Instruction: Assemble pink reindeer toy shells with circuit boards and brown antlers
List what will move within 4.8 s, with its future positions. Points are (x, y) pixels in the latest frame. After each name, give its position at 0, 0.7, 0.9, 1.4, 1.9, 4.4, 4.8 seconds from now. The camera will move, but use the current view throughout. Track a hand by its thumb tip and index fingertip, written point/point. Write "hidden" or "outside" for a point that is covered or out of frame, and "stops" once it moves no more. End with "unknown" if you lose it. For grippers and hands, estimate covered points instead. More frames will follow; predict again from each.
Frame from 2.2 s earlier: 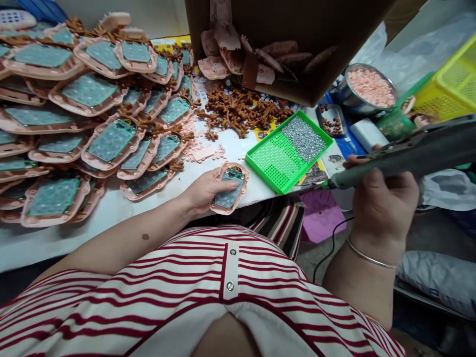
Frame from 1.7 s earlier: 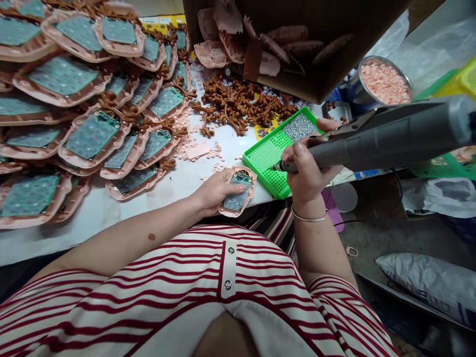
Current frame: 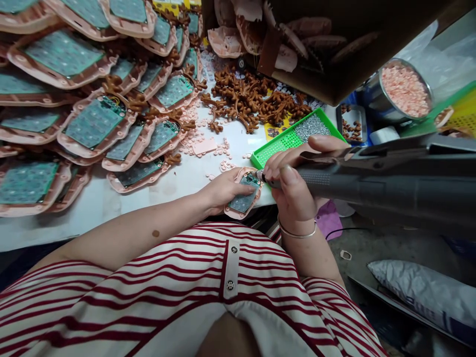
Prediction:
pink toy shell with fitted circuit board: (243, 193) (244, 196) (244, 196) (245, 193) (245, 191) (240, 185) (239, 183)
grey electric screwdriver: (376, 178) (387, 170) (392, 166) (412, 161) (389, 152) hidden (402, 212)
left hand: (263, 190)/(261, 178) (261, 194)/(257, 183) (262, 193)/(258, 183) (261, 190)/(259, 181) (263, 187)/(260, 177) (254, 182)/(254, 170) (250, 189)/(253, 170)

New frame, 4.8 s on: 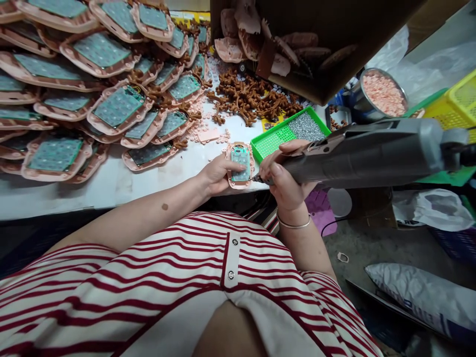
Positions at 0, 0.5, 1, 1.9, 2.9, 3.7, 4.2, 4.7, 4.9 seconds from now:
pink toy shell with fitted circuit board: (239, 165) (241, 167) (240, 167) (240, 168) (237, 166) (239, 166) (241, 167) (214, 157) (211, 149)
grey electric screwdriver: (361, 157) (339, 151) (347, 148) (336, 171) (397, 199) (399, 191) (400, 186) outside outside
left hand: (249, 168)/(252, 154) (252, 170)/(250, 152) (249, 171)/(250, 155) (248, 172)/(251, 157) (245, 170)/(246, 150) (249, 172)/(247, 148) (250, 173)/(250, 151) (223, 152)/(224, 142) (223, 146)/(222, 134)
right hand: (271, 171)/(283, 149) (259, 168)/(264, 152) (261, 174)/(270, 157) (270, 172)/(275, 149) (290, 179)/(283, 147) unknown

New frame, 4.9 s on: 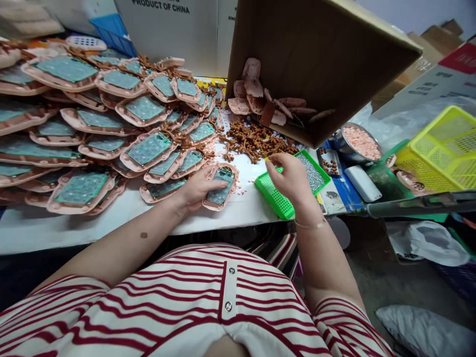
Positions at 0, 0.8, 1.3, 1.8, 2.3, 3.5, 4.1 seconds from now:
pink toy shell with fitted circuit board: (220, 186) (218, 187) (219, 196) (211, 195) (213, 205) (218, 207) (218, 207)
brown toy antlers: hidden (250, 166) (242, 168) (241, 192) (266, 184) (235, 187) (234, 191)
left hand: (232, 185)/(230, 173) (226, 177)/(229, 171) (230, 189)/(233, 184) (215, 183)/(224, 184) (219, 198)/(230, 196) (230, 204)/(231, 200) (232, 204)/(232, 198)
right hand: (268, 164)/(266, 164) (244, 165)/(248, 162) (240, 171)/(244, 168) (241, 190)/(237, 175) (254, 186)/(253, 188) (238, 189)/(240, 177) (233, 184)/(237, 183)

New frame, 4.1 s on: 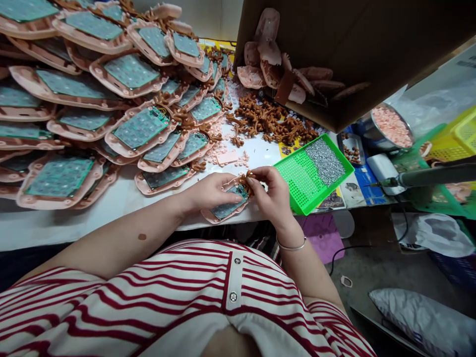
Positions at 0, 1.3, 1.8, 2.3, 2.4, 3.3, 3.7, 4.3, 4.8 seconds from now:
pink toy shell with fitted circuit board: (227, 200) (138, 12) (146, 25) stops
brown toy antlers: (245, 181) outside (168, 13) stops
pink reindeer toy shell: hidden hidden hidden (320, 78) (321, 76) (322, 75) (232, 189) (231, 166) (254, 166)
green and brown circuit board with wired speaker: hidden hidden hidden hidden hidden (296, 125) (251, 195) hidden hidden
left hand: (245, 199)/(244, 191) outside (247, 131)/(249, 115) (251, 184)/(262, 181) (252, 184)/(263, 181) (253, 157)/(253, 163) (237, 165)/(255, 190) (216, 154)/(255, 161) (204, 167)/(254, 151)
right hand: (246, 176)/(250, 174) (260, 183)/(259, 174) (261, 178)/(253, 167) (306, 85)/(311, 81) (307, 87)/(310, 83) (346, 59)/(332, 68) (234, 168)/(235, 165) (266, 168)/(255, 161) (270, 145)/(263, 152)

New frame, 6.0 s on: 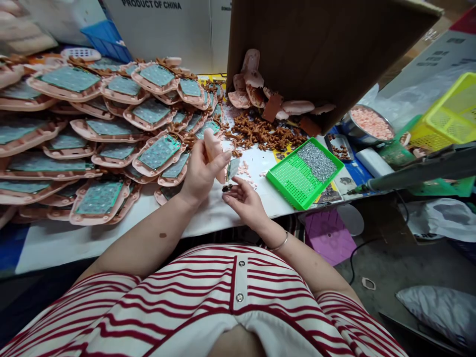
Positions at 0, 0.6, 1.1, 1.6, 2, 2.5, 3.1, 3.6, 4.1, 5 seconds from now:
pink reindeer toy shell: (214, 154) (226, 165) (230, 182) (229, 175) (232, 177) (233, 180) (231, 179) (230, 181) (226, 166) (239, 197)
green and brown circuit board with wired speaker: (233, 169) (242, 177) (248, 206) (249, 200) (247, 201) (244, 198) (244, 195) (244, 196) (251, 182) (263, 158)
left hand: (227, 150)/(219, 143) (233, 164)/(235, 149) (228, 160)/(248, 164) (222, 155)/(242, 155) (228, 156)/(246, 158) (235, 165)/(249, 162) (232, 160)/(250, 160) (242, 167)/(252, 163) (232, 151)/(232, 145) (255, 185)/(255, 184)
right hand: (223, 197)/(229, 179) (247, 182)/(254, 173) (249, 180)/(243, 161) (245, 169)/(244, 162) (246, 173)/(246, 167) (248, 172)/(249, 164) (247, 173)/(248, 165) (247, 171)/(244, 164) unknown

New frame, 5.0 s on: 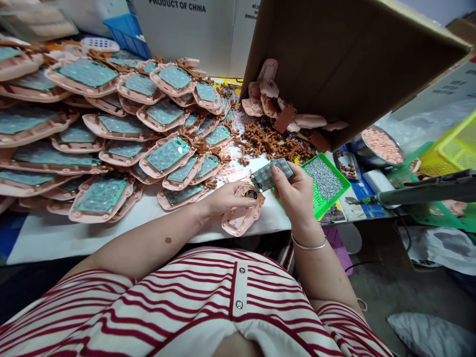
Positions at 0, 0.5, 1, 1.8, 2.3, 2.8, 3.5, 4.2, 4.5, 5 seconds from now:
pink reindeer toy shell: (242, 210) (246, 210) (246, 209) (247, 207) (246, 199) (246, 198) (245, 198) stops
green and brown circuit board with wired speaker: (272, 175) (275, 184) (273, 187) (270, 180) (248, 200) (248, 199) (250, 200) (249, 201) (249, 201) (243, 200)
left hand: (261, 201)/(260, 198) (257, 200)/(259, 195) (257, 200)/(257, 196) (256, 199)/(253, 196) (251, 192)/(259, 183) (253, 190)/(259, 181) (250, 189)/(257, 179) (251, 192)/(258, 183) (249, 190)/(255, 184) (250, 190)/(254, 183)
right hand: (270, 166)/(272, 172) (269, 183)/(276, 170) (271, 185)/(278, 185) (263, 180)/(265, 177) (249, 211)/(242, 199) (252, 209)/(239, 202) (254, 211)/(245, 199) (251, 213)/(245, 197) (247, 215)/(243, 197) (235, 219)/(243, 184)

